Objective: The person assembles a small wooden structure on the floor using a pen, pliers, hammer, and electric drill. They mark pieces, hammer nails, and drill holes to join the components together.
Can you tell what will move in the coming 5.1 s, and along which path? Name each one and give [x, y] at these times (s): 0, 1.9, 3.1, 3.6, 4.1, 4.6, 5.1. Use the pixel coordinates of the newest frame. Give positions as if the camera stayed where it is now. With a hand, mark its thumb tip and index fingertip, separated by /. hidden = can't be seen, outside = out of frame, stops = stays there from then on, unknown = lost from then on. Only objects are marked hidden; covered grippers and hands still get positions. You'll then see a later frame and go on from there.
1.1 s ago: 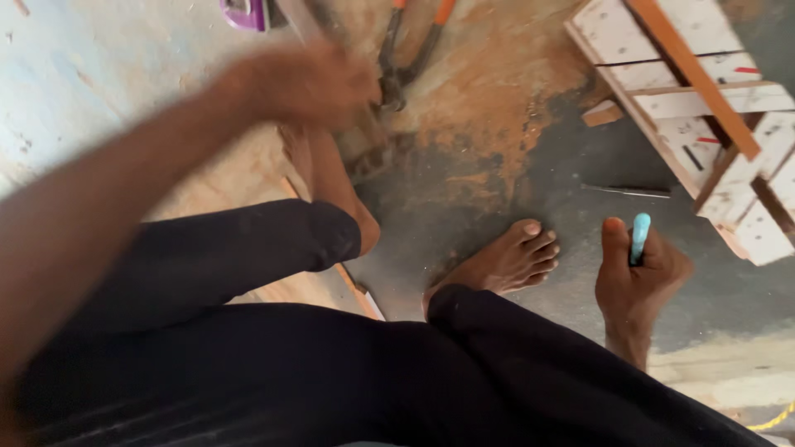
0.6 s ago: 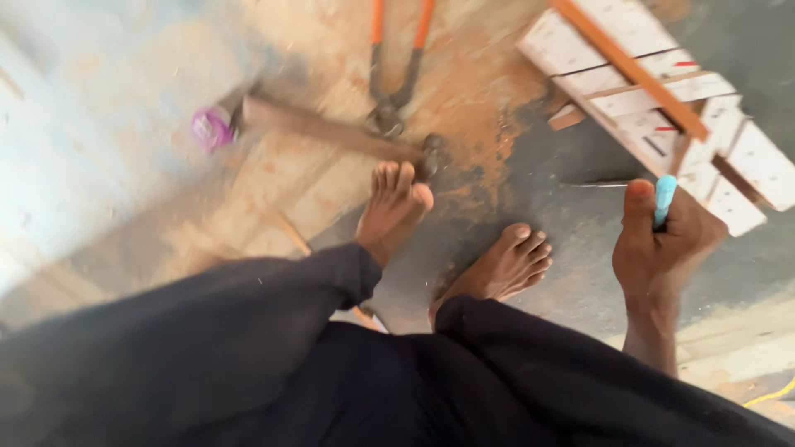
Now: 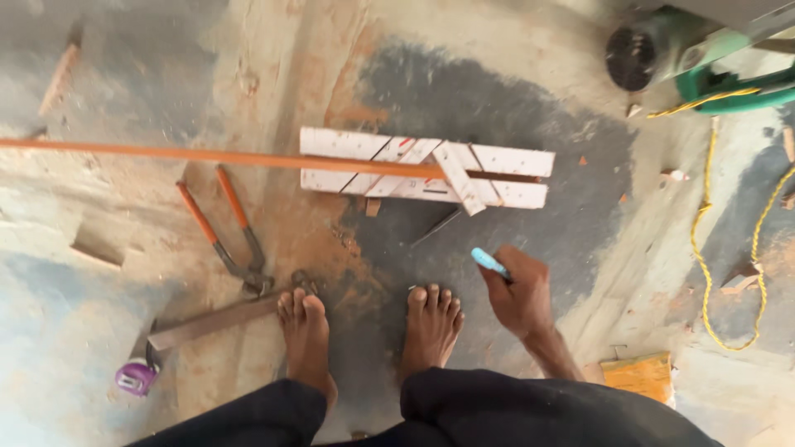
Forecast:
light blue pen: [491, 262] [545, 39] [474, 223] [487, 221] [494, 224] [493, 226] [489, 230]
long orange wooden strip: [224, 156] [224, 156] [302, 161] stops
left hand: [333, 336]/[330, 313] [398, 187]/[392, 162] [438, 182]/[434, 157] [435, 166]/[432, 161] [435, 161]/[428, 152] stops
right hand: [484, 261]/[501, 273] [496, 38]/[507, 37] [459, 210]/[464, 194] [458, 205]/[470, 189] [459, 205]/[472, 191] [456, 208]/[471, 193] [454, 212]/[467, 197]

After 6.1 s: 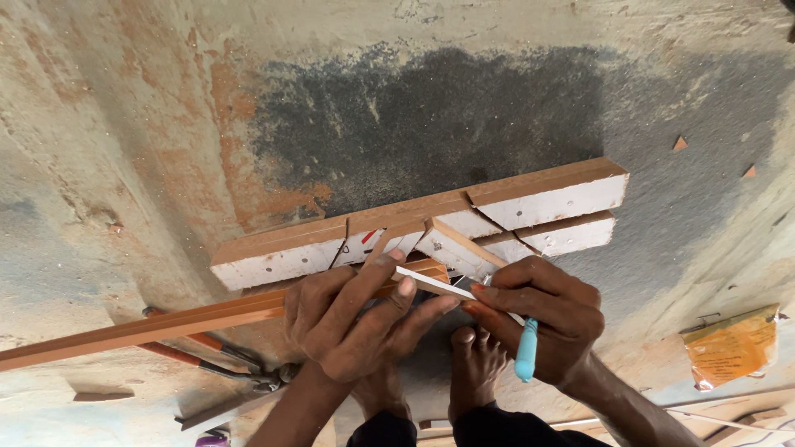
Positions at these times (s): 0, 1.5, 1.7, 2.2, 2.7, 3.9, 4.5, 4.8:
light blue pen: [528, 346] [573, 370] [558, 373] [549, 368] [546, 371] [545, 369] [565, 377] [551, 372]
right hand: [469, 309]/[481, 285] [538, 364]/[528, 317] [513, 347]/[497, 309] [513, 344]/[495, 315] [511, 350]/[497, 316] [504, 342]/[485, 315] [525, 354]/[507, 320] [510, 347]/[490, 315]

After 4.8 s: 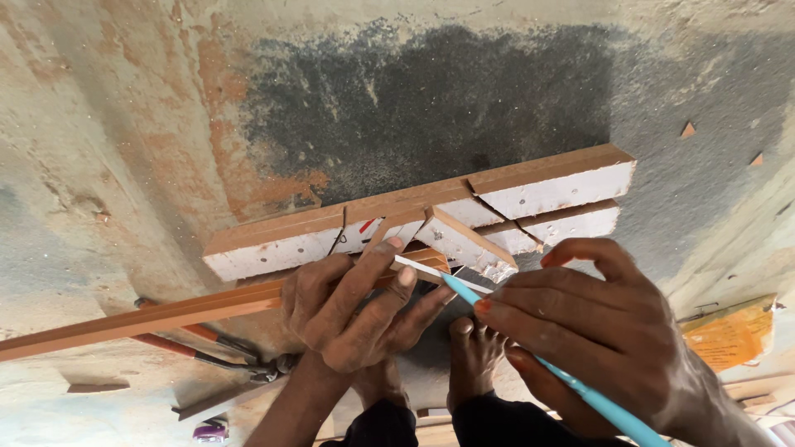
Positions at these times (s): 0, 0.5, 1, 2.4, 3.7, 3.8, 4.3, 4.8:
light blue pen: [553, 366] [560, 369] [523, 299] [696, 308] [659, 234] [659, 233] [601, 227] [599, 236]
long orange wooden strip: [224, 304] [224, 304] [194, 327] [102, 332] [218, 293] [224, 282] [201, 281] [214, 277]
white wooden miter box: [424, 219] [424, 219] [424, 219] [424, 219] [426, 231] [425, 231] [367, 243] [365, 248]
short white trim piece: [442, 274] [440, 271] [440, 239] [695, 205] stops
left hand: [446, 291]/[408, 285] [448, 290]/[409, 277] [451, 300]/[415, 270] [148, 300]/[154, 294] [208, 286]/[194, 264] [194, 295]/[181, 287] [138, 298]/[135, 293] [171, 289]/[157, 288]
right hand: [510, 340]/[491, 308] [503, 340]/[486, 303] [500, 304]/[499, 293] [642, 304]/[656, 291] [567, 240]/[627, 234] [568, 238]/[627, 234] [506, 250]/[566, 225] [507, 251]/[562, 238]

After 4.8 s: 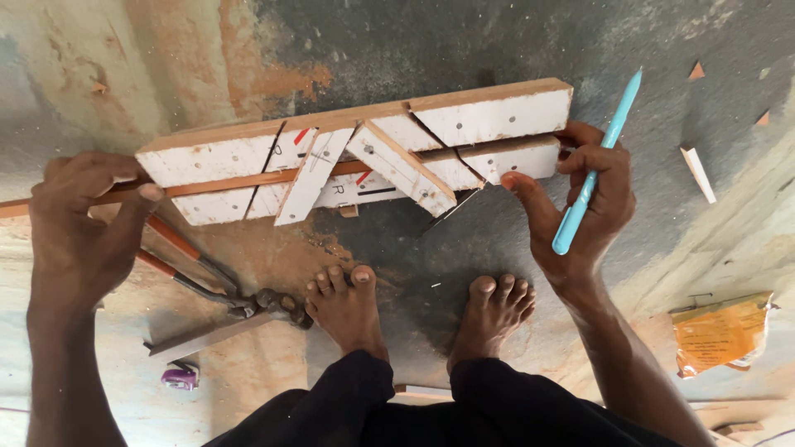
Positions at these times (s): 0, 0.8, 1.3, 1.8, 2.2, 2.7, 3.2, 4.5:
light blue pen: [599, 163] [548, 189] [545, 172] [504, 180] [511, 175] [504, 179] [505, 174] [514, 168]
long orange wooden strip: [205, 186] [231, 185] [241, 180] [246, 182] [249, 182] [229, 184] [238, 183] [243, 179]
left hand: [160, 188]/[145, 184] [148, 197]/[148, 199] [156, 194]/[142, 198] [163, 195]/[144, 198] [163, 193]/[141, 196] [165, 183]/[140, 199] [155, 185]/[150, 197] [172, 196]/[140, 205]
right hand: [504, 180]/[561, 166] [499, 171]/[514, 184] [485, 169]/[512, 190] [477, 175]/[481, 191] [485, 167]/[483, 186] [476, 192]/[471, 187] [473, 178]/[478, 192] [477, 174]/[482, 188]

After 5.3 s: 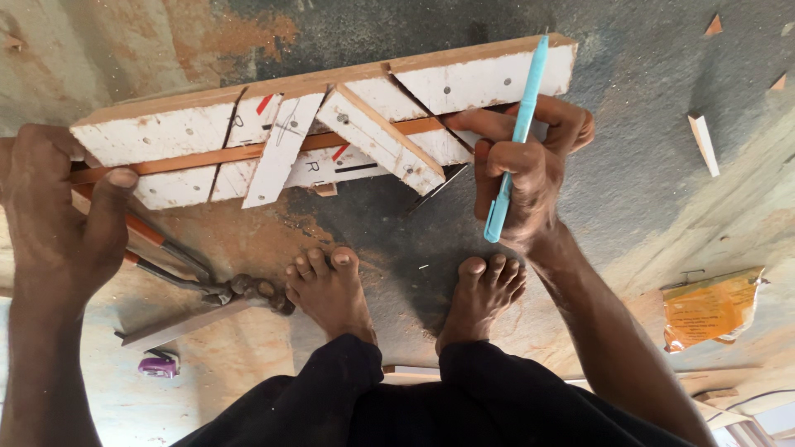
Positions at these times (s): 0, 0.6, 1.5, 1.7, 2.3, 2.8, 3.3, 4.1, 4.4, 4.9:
left hand: [126, 180]/[90, 189] [125, 183]/[92, 193] [128, 179]/[94, 186] [125, 180]/[96, 185] [135, 175]/[91, 183] [144, 191]/[91, 179] [149, 180]/[96, 175] stops

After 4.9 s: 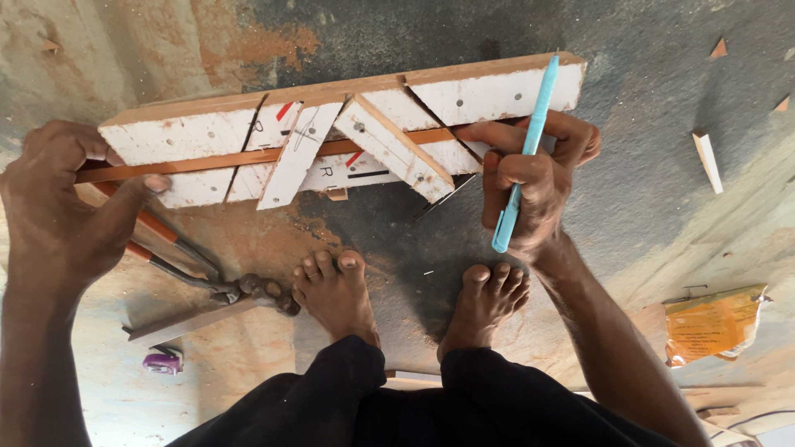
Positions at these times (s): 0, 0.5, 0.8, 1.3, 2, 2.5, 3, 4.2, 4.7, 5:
right hand: [485, 145]/[496, 177] [473, 172]/[483, 168] [477, 149]/[492, 168] [483, 163]/[500, 177] [486, 147]/[499, 171] stops

